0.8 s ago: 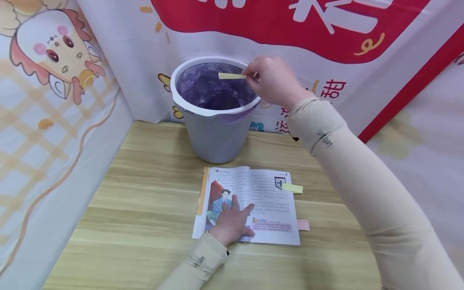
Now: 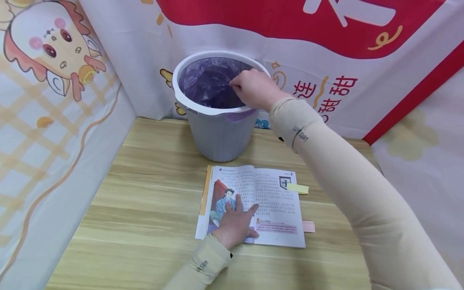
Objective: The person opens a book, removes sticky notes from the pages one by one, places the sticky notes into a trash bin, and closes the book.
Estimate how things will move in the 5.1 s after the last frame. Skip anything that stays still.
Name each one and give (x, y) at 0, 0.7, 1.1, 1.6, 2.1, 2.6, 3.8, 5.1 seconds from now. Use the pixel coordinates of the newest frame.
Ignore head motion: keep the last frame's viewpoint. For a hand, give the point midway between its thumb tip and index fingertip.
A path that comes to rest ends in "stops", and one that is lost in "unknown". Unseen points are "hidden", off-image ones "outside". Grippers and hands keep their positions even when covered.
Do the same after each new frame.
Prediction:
right hand: (228, 87) (276, 94) (311, 138) (320, 176) (309, 192) (303, 192) (295, 189) (297, 185)

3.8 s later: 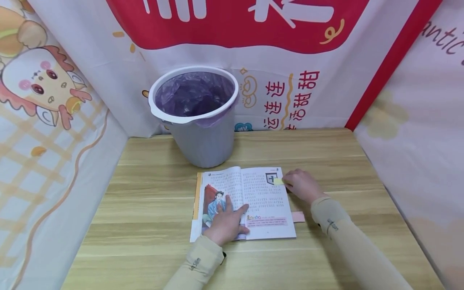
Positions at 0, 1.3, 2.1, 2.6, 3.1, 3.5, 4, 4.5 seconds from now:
yellow sticky note strip: (281, 181) (281, 178) (285, 166) (285, 142) (273, 111) (244, 88) (208, 92) (201, 110)
right hand: (279, 183) (280, 178) (285, 167) (285, 145) (274, 115) (242, 92) (210, 91) (199, 97)

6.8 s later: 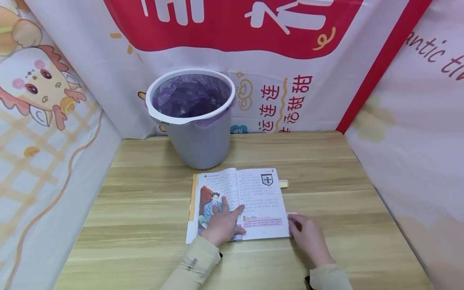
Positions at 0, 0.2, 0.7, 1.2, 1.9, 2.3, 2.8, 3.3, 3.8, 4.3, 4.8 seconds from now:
right hand: (285, 218) (285, 219) (279, 221) (279, 219) (282, 209) (271, 206) (253, 208) (232, 219) (217, 229) (214, 233) (214, 233)

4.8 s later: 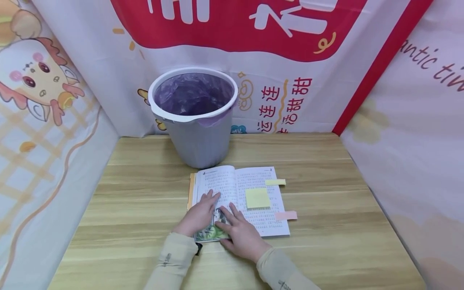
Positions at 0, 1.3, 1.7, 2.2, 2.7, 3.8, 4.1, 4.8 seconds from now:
left hand: (214, 198) (238, 210) (246, 220) (247, 222) stops
right hand: (214, 231) (268, 191) (262, 198) (257, 206) (253, 207) (257, 200) (260, 197) (264, 191)

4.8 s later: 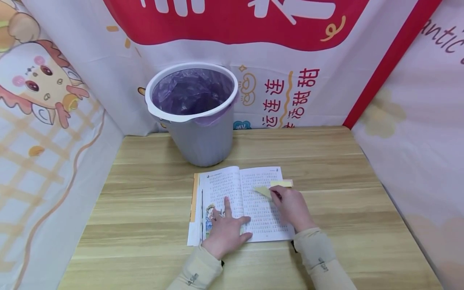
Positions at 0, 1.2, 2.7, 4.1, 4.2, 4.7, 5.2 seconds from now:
square yellow sticky note: (264, 192) (275, 135) (197, 90) hidden hidden hidden hidden
right hand: (266, 191) (280, 134) (204, 89) (268, 118) (278, 131) (294, 180) (296, 200)

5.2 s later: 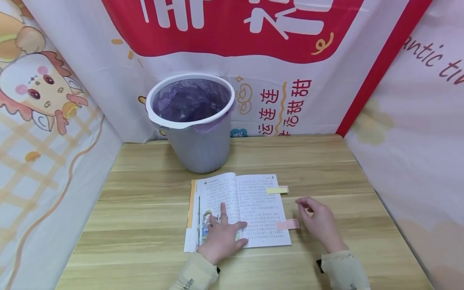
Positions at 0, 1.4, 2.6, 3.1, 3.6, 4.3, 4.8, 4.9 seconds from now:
right hand: (294, 204) (282, 192) (276, 191) stops

